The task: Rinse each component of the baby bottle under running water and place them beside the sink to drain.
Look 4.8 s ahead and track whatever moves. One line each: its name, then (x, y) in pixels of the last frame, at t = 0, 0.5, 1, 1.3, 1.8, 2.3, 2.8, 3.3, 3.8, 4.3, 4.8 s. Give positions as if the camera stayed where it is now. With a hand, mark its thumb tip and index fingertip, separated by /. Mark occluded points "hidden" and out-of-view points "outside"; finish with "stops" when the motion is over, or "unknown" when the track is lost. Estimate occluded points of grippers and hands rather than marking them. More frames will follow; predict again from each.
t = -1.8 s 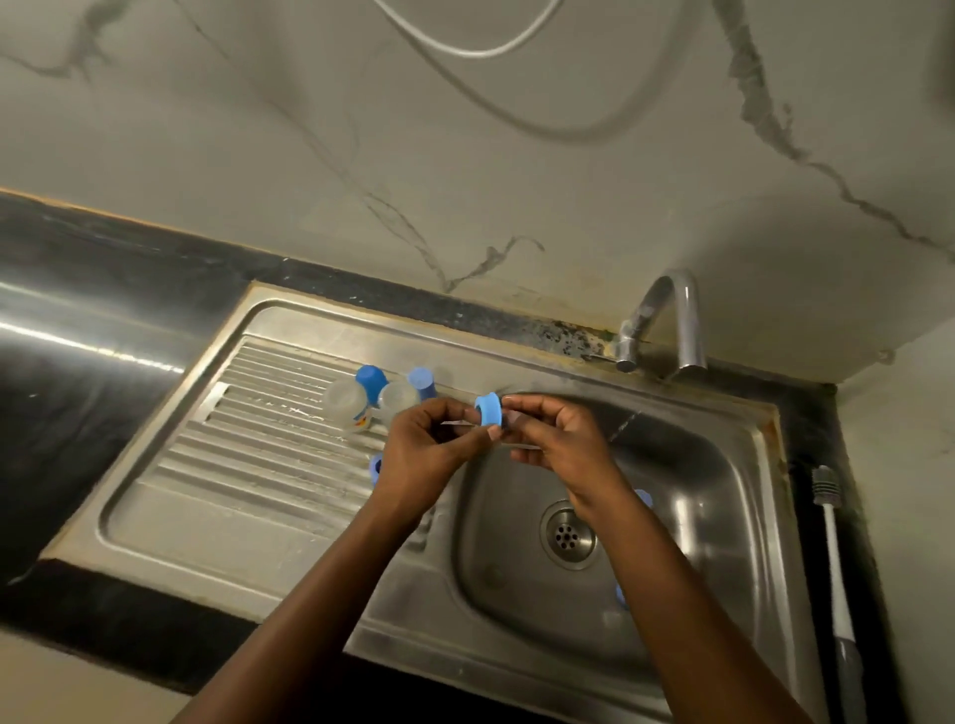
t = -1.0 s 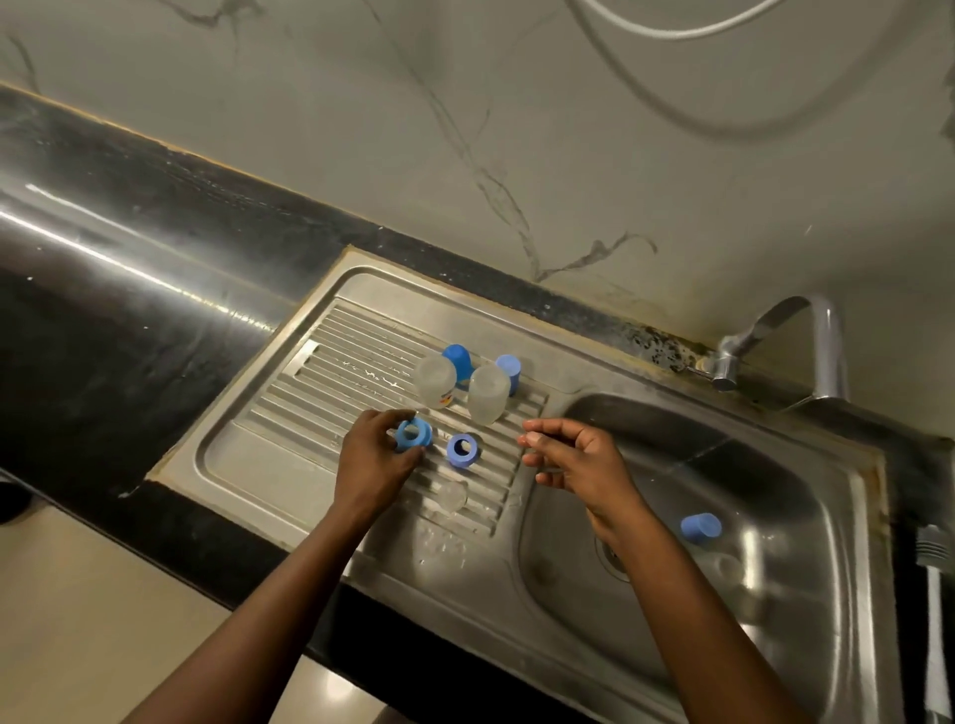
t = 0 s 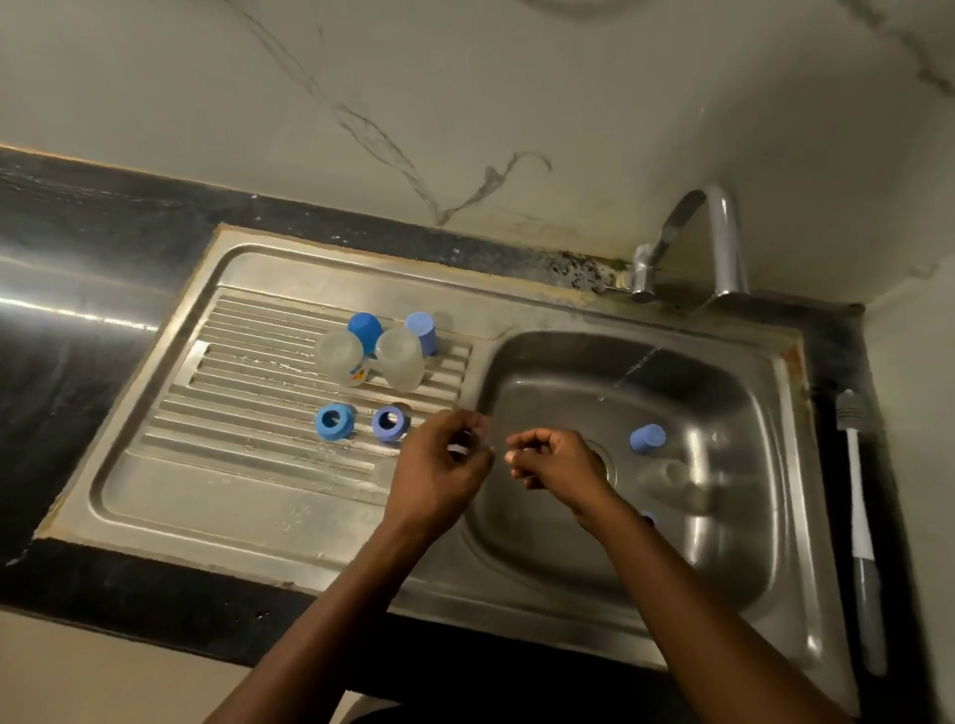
clear silicone bottle nipple: hidden hidden (548, 432) (617, 361) (661, 331) (673, 324) stops
left hand: (490, 450)/(488, 429) (528, 487)/(529, 463) (547, 433)/(546, 419) (598, 367)/(592, 358) (654, 327)/(661, 347) (660, 319)/(683, 335) (669, 321)/(681, 338) (659, 327)/(671, 331) (662, 319)/(663, 321) (664, 327)/(674, 329) (665, 318)/(679, 324)
right hand: (512, 460)/(510, 449) (506, 513)/(509, 519) (559, 431)/(568, 425) (625, 365)/(634, 355) (680, 329)/(685, 325) (705, 317)/(703, 306) (693, 320)/(699, 306) (703, 318)/(699, 314) (718, 310)/(690, 317) (698, 315)/(690, 329) (700, 321)/(688, 325)

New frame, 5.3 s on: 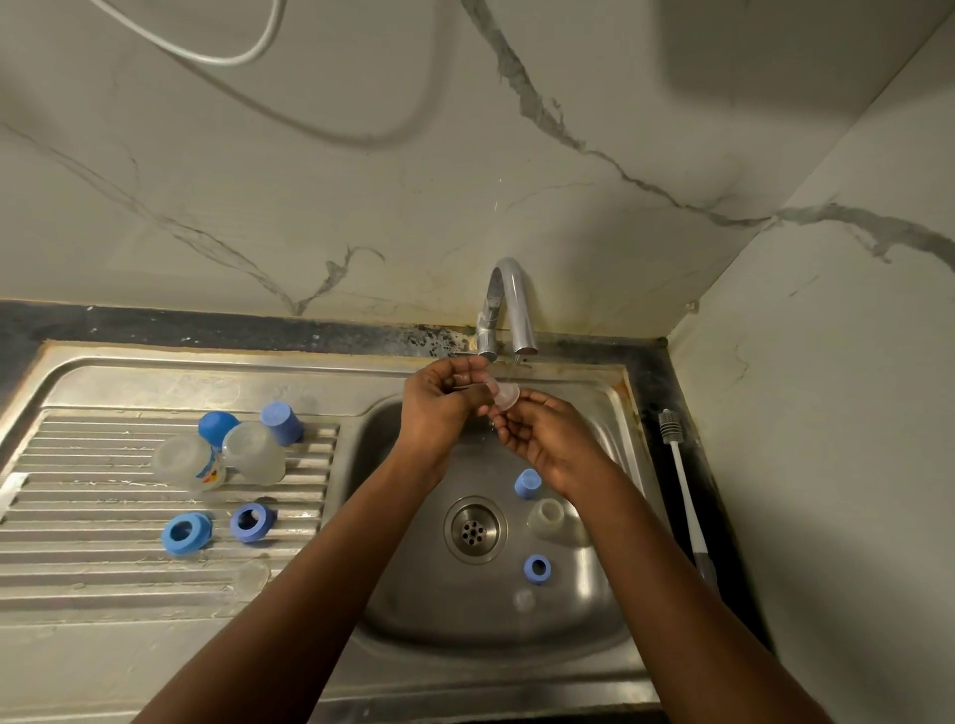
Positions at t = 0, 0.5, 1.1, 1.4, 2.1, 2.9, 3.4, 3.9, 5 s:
clear silicone bottle nipple: (504, 394) (470, 416) (316, 516) (198, 577) (177, 583) stops
light blue bottle cap: (528, 484) (528, 484) (528, 484) (528, 484) (528, 484) (528, 484) (529, 474) (511, 465) (504, 377)
left hand: (490, 391)/(485, 367) (457, 403)/(450, 383) (302, 515)/(283, 492) (187, 578)/(158, 560) (161, 594)/(141, 578) (402, 497)/(400, 485) (475, 499)/(472, 488) (468, 492)/(467, 484) (497, 385)/(504, 378)
right hand: (500, 407)/(490, 400) (475, 438)/(473, 426) (370, 502)/(361, 493) (325, 538)/(316, 534) (312, 553)/(302, 546) (437, 486)/(429, 481) (524, 477)/(524, 454) (515, 463)/(516, 450) (507, 369)/(504, 356)

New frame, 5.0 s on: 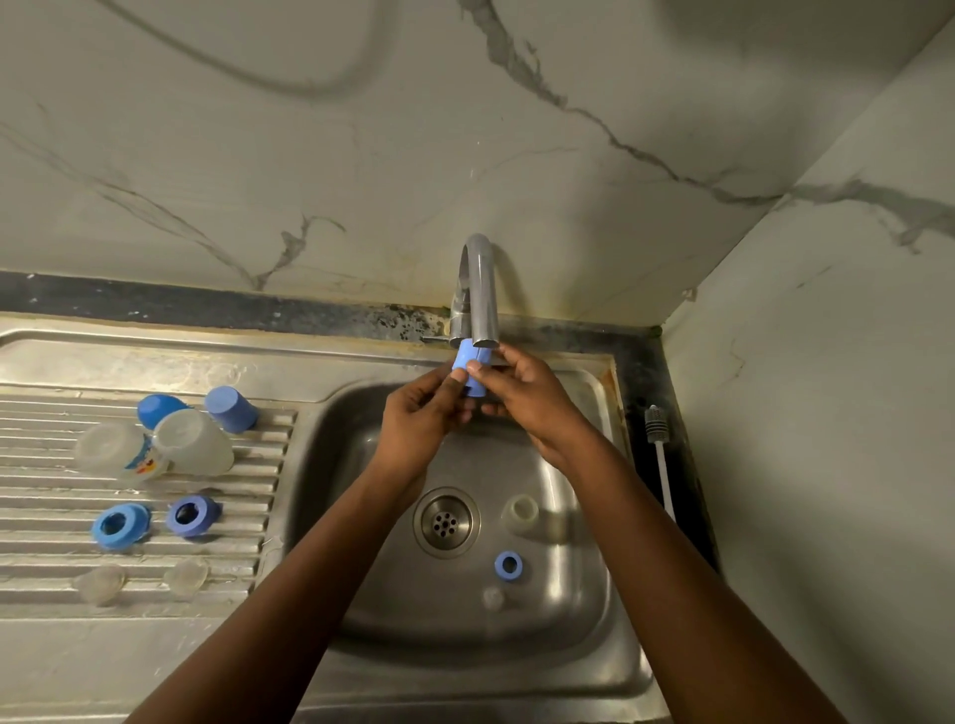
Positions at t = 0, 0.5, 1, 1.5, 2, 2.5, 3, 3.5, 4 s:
light blue bottle cap: (473, 367) (460, 374) (460, 378) (471, 388) (484, 387) (469, 401) (470, 381) (469, 385) (454, 401)
left hand: (458, 378)/(469, 369) (448, 379)/(463, 381) (434, 360)/(464, 373) (442, 383)/(459, 384) (437, 377)/(454, 379) (428, 386)/(444, 384) (425, 384)/(443, 385) stops
right hand: (473, 360)/(473, 345) (464, 351)/(455, 349) (469, 357)/(459, 360) (488, 371)/(474, 361) (458, 397)/(471, 371) (458, 393)/(462, 387) (483, 366)/(465, 380) (456, 394)/(472, 364) (464, 389)/(457, 394)

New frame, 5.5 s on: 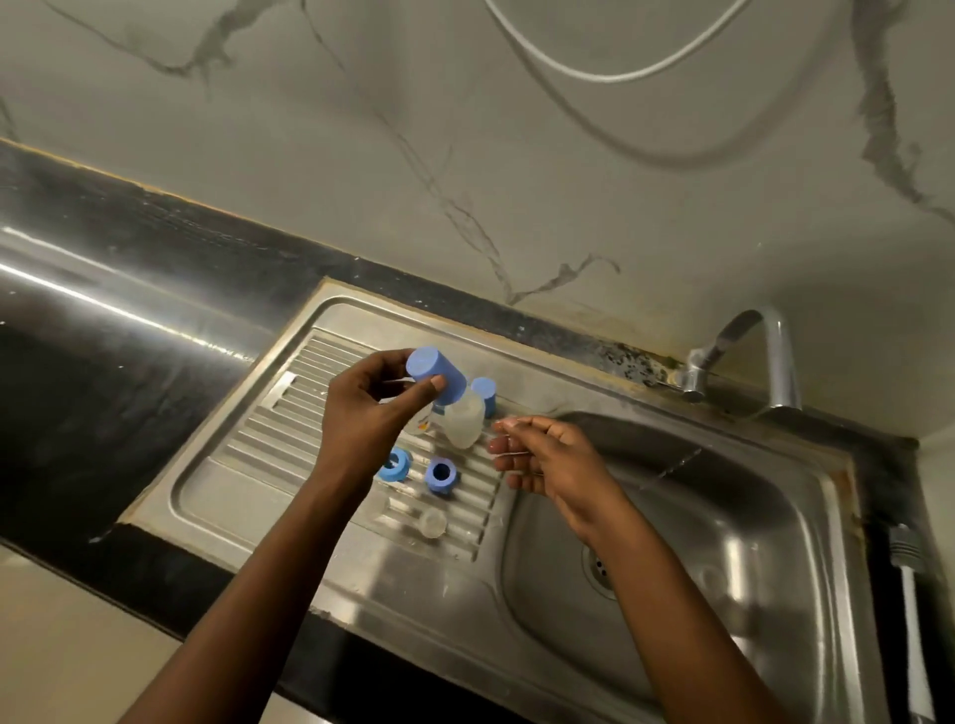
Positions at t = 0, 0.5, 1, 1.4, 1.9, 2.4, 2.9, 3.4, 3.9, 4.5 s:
light blue bottle cap: (436, 375) (369, 363) (381, 373) stops
small plain translucent baby bottle: hidden hidden hidden hidden hidden hidden (731, 581) (738, 483) (797, 434) (780, 427)
left hand: (438, 382)/(426, 358) (378, 372)/(364, 349) (389, 381)/(373, 358) (397, 357)/(387, 335) (554, 446)/(553, 432) (649, 524)/(647, 508) (660, 545)/(657, 531) (667, 493)/(657, 475) (736, 441)/(718, 407) (702, 418)/(708, 414)
right hand: (507, 422)/(492, 429) (466, 441)/(451, 454) (480, 438)/(465, 449) (498, 428)/(481, 437) (591, 449)/(571, 453) (702, 537)/(705, 531) (716, 600)/(713, 558) (716, 479)/(727, 471) (786, 428)/(773, 428) (755, 411)/(727, 417)

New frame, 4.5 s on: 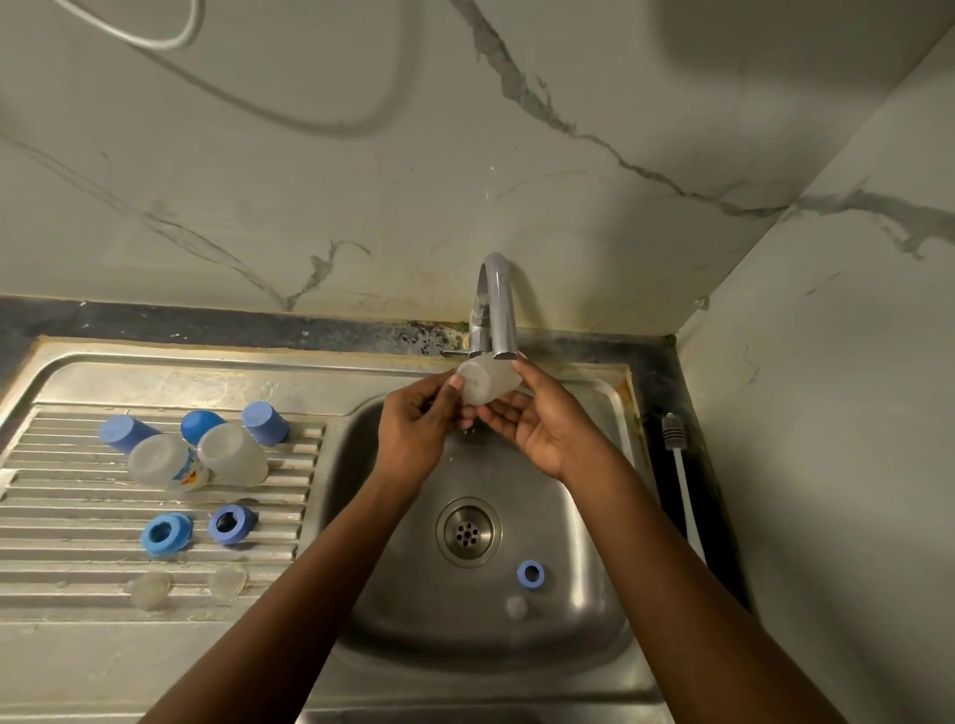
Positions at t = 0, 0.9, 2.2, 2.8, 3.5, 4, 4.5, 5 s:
small plain translucent baby bottle: (489, 378) (493, 412) (494, 409) (485, 406) (489, 412) (479, 417) (472, 424) (490, 409)
left hand: (456, 383)/(467, 375) (468, 428)/(482, 421) (471, 440)/(475, 419) (442, 426)/(447, 415) (436, 420)/(444, 413) (427, 418)/(442, 416) (425, 418)/(445, 420) (418, 411)/(436, 412)
right hand: (507, 359)/(494, 371) (500, 369)/(488, 382) (483, 401)/(492, 376) (477, 409)/(489, 370) (477, 403)/(490, 380) (476, 405)/(486, 385) (484, 400)/(483, 402) (503, 404)/(479, 430)

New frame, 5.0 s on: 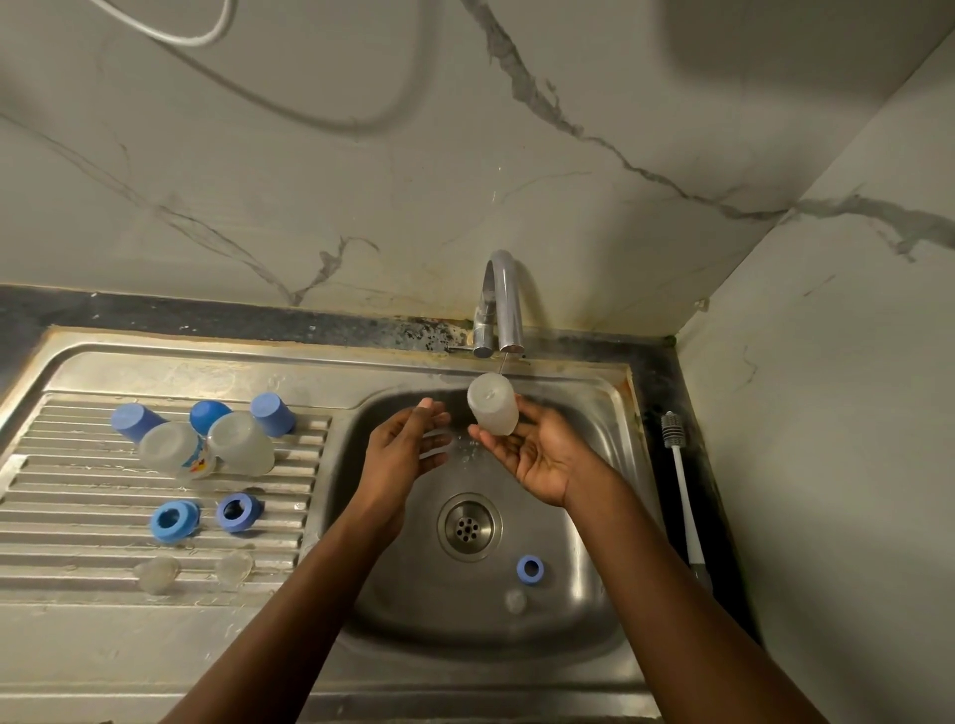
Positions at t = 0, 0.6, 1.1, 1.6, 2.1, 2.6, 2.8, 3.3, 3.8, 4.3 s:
small plain translucent baby bottle: (494, 403) (517, 375) (492, 370) (498, 395) (496, 392) (464, 429) (448, 435) (395, 429) (167, 461) (22, 480)
left hand: (425, 402)/(442, 405) (431, 405)/(446, 407) (429, 405)/(442, 405) (432, 407)/(445, 409) (423, 410)/(436, 409) (452, 434)/(436, 408) (461, 467)/(435, 411) (401, 449)/(375, 403) (177, 476)/(148, 439) (58, 487)/(4, 460)
right hand: (507, 399)/(482, 424) (540, 366)/(520, 388) (515, 360)/(510, 370) (507, 380)/(518, 371) (487, 383)/(504, 356) (487, 410)/(469, 428) (472, 425)/(447, 445) (429, 424)/(413, 444) (263, 455)/(263, 476) (164, 500)/(169, 524)

